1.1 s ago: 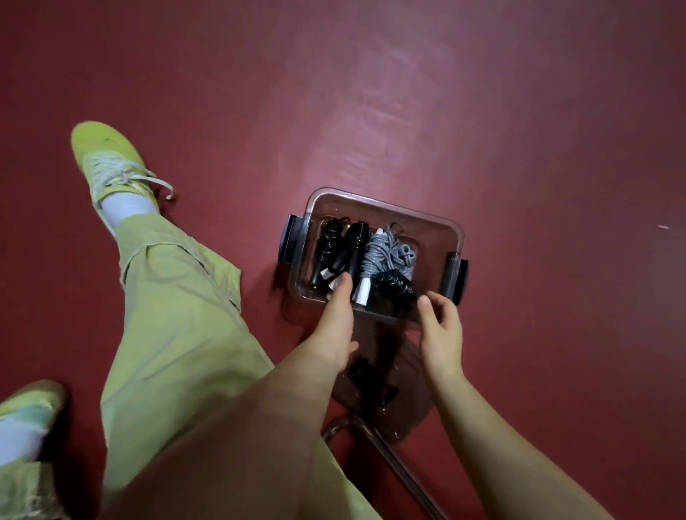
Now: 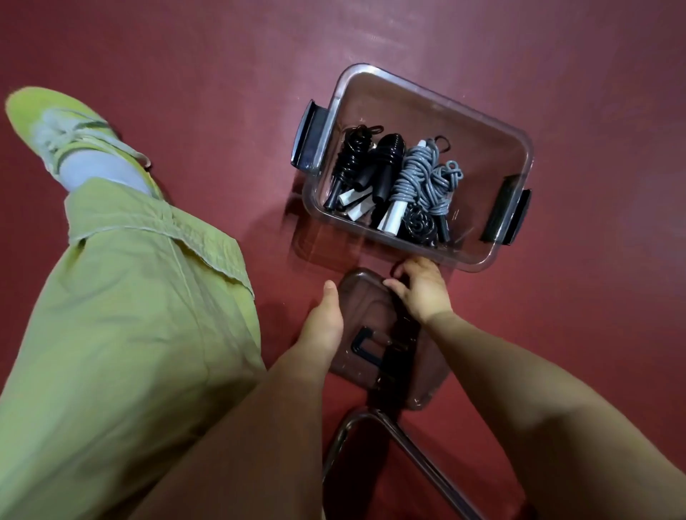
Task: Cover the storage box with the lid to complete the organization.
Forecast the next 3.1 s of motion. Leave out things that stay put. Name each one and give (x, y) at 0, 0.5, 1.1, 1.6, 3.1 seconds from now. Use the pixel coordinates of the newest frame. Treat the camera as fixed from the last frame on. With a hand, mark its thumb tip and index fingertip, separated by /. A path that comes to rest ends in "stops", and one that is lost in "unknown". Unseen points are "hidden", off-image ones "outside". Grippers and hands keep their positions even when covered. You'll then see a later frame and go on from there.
translucent gray lid with black handle: (386, 341) (386, 342) (399, 246) (420, 176) (417, 176)
left hand: (331, 274)/(335, 302) (324, 257)/(325, 281) (345, 195)/(341, 196) (355, 125)/(339, 128) (360, 158)/(316, 145)
right hand: (385, 284)/(397, 280) (390, 295)/(402, 291) (511, 172)/(505, 190) (504, 198)/(490, 196) (490, 201)/(480, 221)

